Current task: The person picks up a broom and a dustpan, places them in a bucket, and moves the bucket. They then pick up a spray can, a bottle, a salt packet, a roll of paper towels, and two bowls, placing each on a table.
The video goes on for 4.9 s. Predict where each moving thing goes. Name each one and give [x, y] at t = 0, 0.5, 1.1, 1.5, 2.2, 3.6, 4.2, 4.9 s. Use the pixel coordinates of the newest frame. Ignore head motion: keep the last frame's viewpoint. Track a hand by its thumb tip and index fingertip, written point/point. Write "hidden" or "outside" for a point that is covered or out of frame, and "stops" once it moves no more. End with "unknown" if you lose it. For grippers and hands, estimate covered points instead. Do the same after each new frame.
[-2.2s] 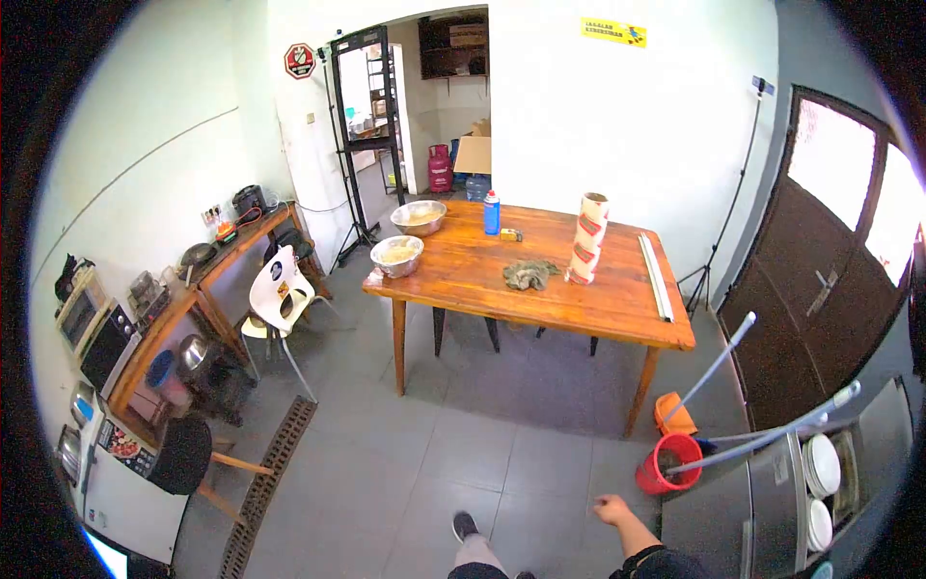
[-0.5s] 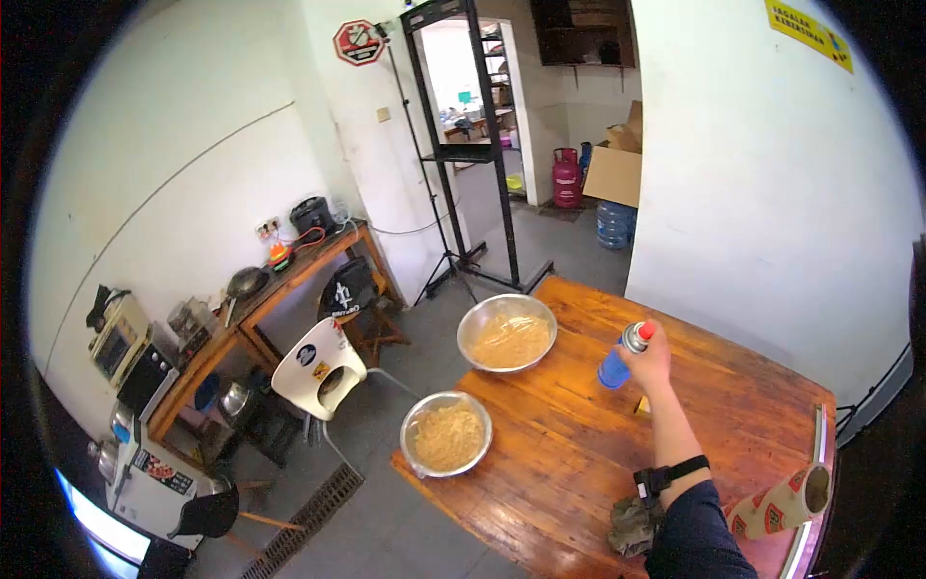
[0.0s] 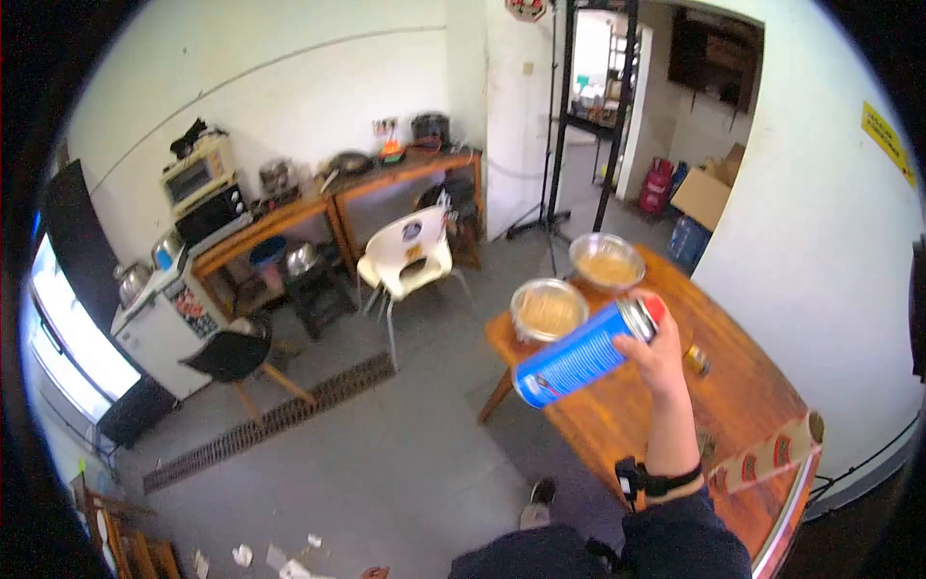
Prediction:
blue spray can with red cap: [586, 355] [341, 471] [270, 426] [193, 417] [153, 409] hidden hidden hidden
left hand: outside/[378, 578] outside outside outside [188, 551]/[199, 563] outside unknown
right hand: [600, 354]/[612, 307] [312, 483]/[309, 431] [244, 422]/[239, 402] [174, 413]/[170, 397] [139, 405]/[137, 394] unknown

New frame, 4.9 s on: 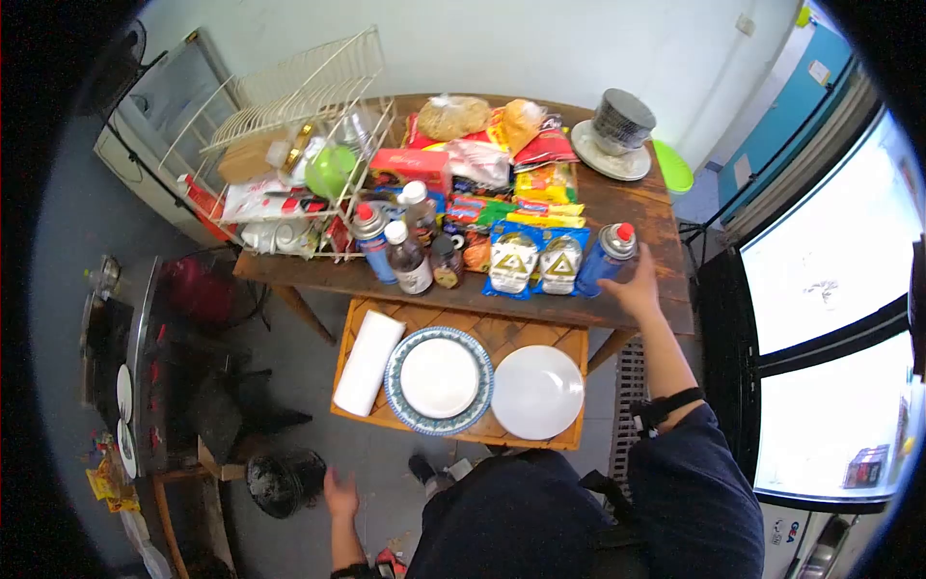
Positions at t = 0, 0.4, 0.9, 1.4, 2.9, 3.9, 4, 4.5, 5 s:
white paper towel roll: [369, 362] [369, 353] [339, 356] [388, 369] [610, 200] [606, 190] [606, 190] [606, 190] hidden
left hand: [355, 476]/[334, 467] [367, 398]/[342, 369] [327, 390]/[331, 379] [337, 425]/[379, 392] [356, 427]/[324, 405] [347, 499]/[313, 492] [350, 524]/[319, 523] outside outside
right hand: [606, 282]/[645, 244] [617, 420]/[666, 405] [565, 481]/[605, 463] [432, 394]/[399, 371] [603, 233]/[609, 212] [661, 282]/[675, 262] [671, 318]/[685, 301] [578, 470]/[579, 466] [478, 538]/[477, 537]

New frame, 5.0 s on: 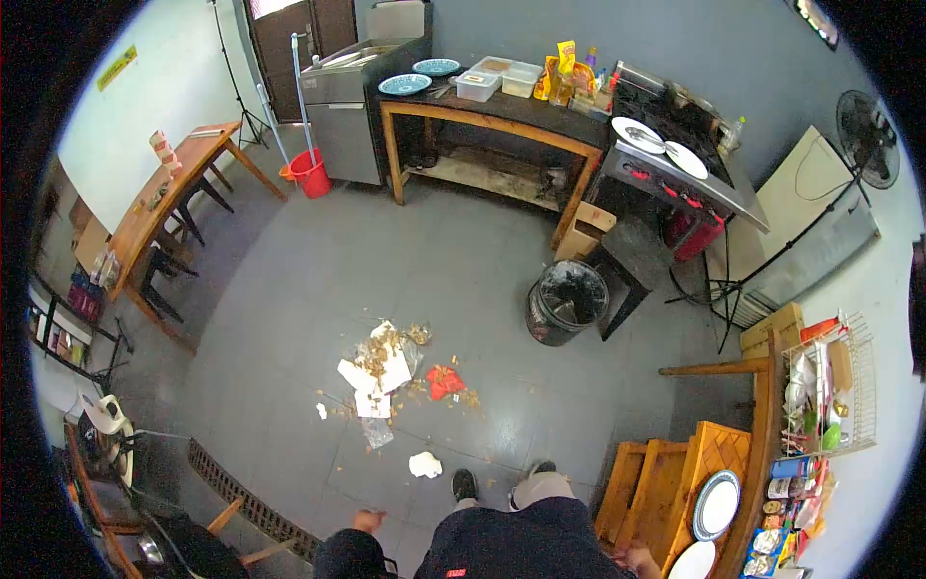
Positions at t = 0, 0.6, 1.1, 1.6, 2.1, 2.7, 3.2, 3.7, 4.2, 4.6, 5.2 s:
small yellow box: hidden [138, 205] [138, 205] [138, 205] [138, 205] [138, 205] [138, 205] [135, 205] [136, 206] [140, 250] [160, 280]
left hand: [384, 516]/[368, 510] [384, 419]/[373, 424] [397, 358]/[390, 370] [319, 246]/[311, 263] [302, 272]/[301, 290] [250, 257]/[253, 268] [183, 241]/[183, 254] [177, 262]/[178, 269] [187, 255]/[190, 266] [173, 259]/[180, 271] [158, 267]/[161, 280]
right hand: [621, 549]/[619, 548] [608, 401]/[607, 401] [551, 241]/[554, 244] [435, 150]/[439, 155] [383, 150]/[386, 152] [266, 155]/[266, 155] [178, 164]/[177, 165] [138, 200]/[135, 197] [136, 202]/[136, 201] [142, 237]/[136, 247] [153, 260]/[148, 278]

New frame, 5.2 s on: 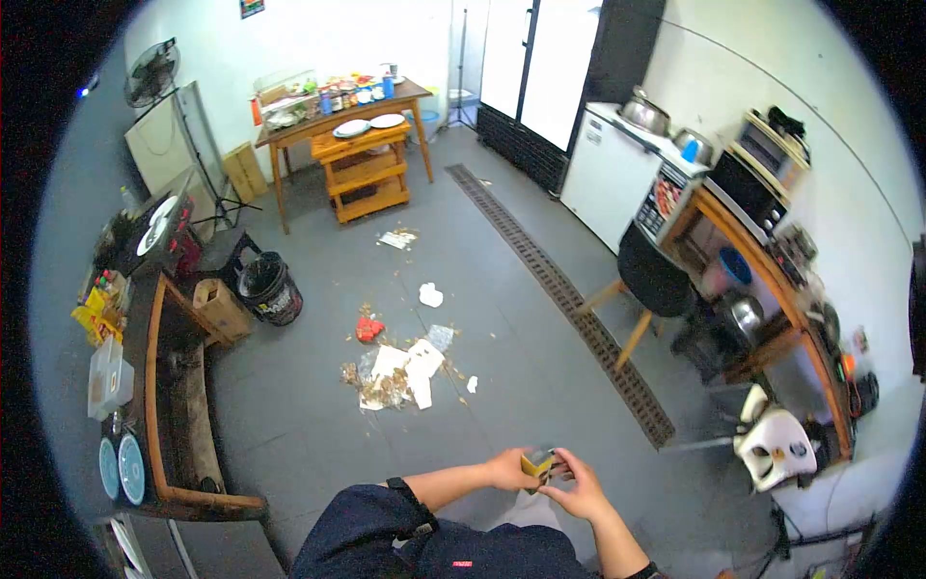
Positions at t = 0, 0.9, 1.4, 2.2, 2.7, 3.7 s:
small yellow box: [541, 465] [583, 262] [589, 247] [448, 135] [374, 92] [351, 87]
left hand: [539, 485]/[540, 463] [417, 392]/[406, 398] [427, 238]/[413, 248] [399, 214]/[398, 225] [368, 179]/[364, 188] [369, 166]/[364, 174]
right hand: [542, 489]/[558, 450] [586, 259]/[587, 248] [582, 242]/[592, 241] [447, 133]/[449, 131] [376, 91]/[377, 87] [356, 87]/[354, 82]

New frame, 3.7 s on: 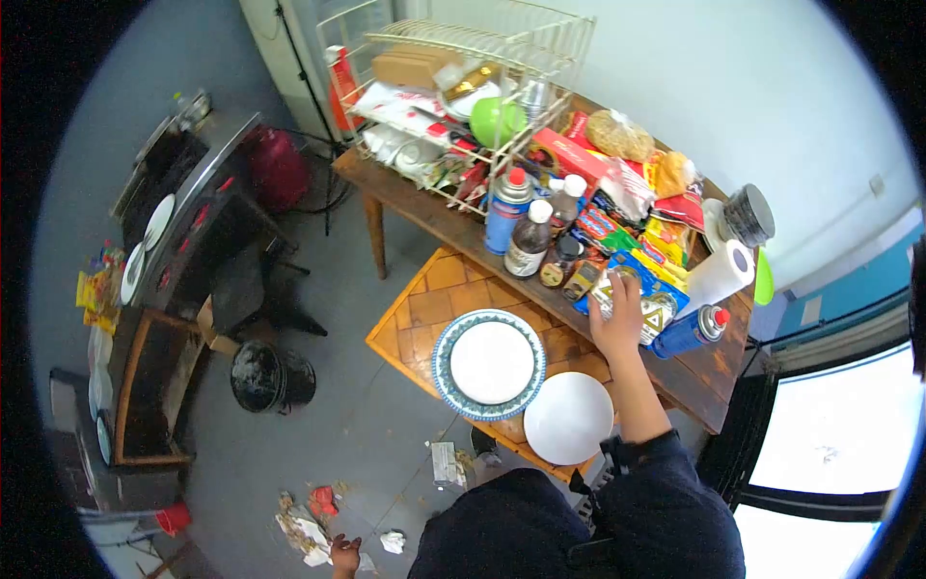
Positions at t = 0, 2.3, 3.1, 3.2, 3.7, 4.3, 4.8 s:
left hand: [358, 541]/[344, 537] outside outside outside outside unknown
right hand: [594, 300]/[608, 276] outside outside outside outside unknown

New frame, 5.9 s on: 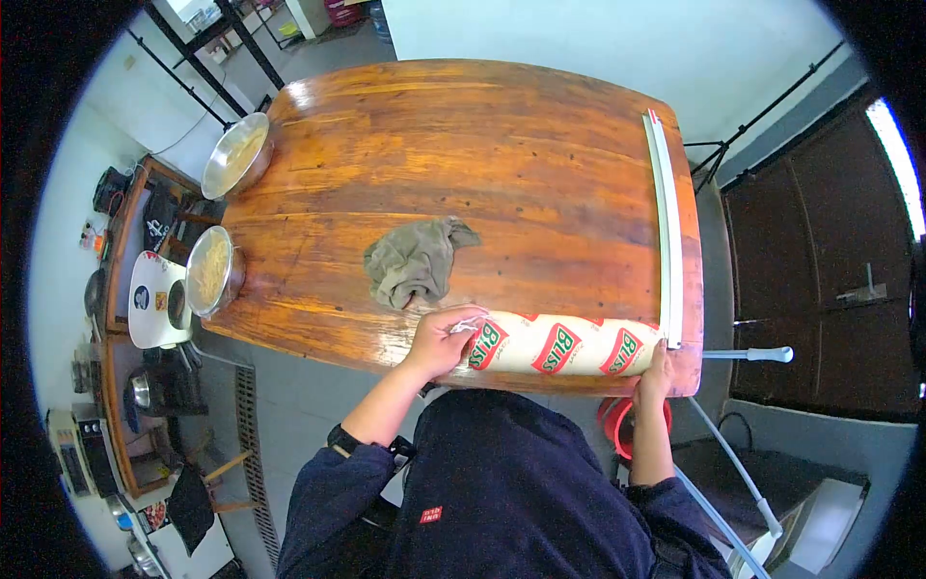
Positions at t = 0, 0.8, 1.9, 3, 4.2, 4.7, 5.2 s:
plastic wrap roll with red logos: [564, 345] [560, 335] [566, 323] [471, 375] [230, 426] [217, 537] [221, 573]
left hand: [479, 329]/[484, 316] [498, 388]/[506, 379] [514, 358]/[503, 302] [454, 505]/[401, 459] outside outside outside
right hand: [665, 343]/[647, 342] [657, 295]/[652, 316] [646, 292]/[652, 307] [519, 450]/[511, 420] [197, 463]/[193, 456] [201, 558]/[196, 554] outside

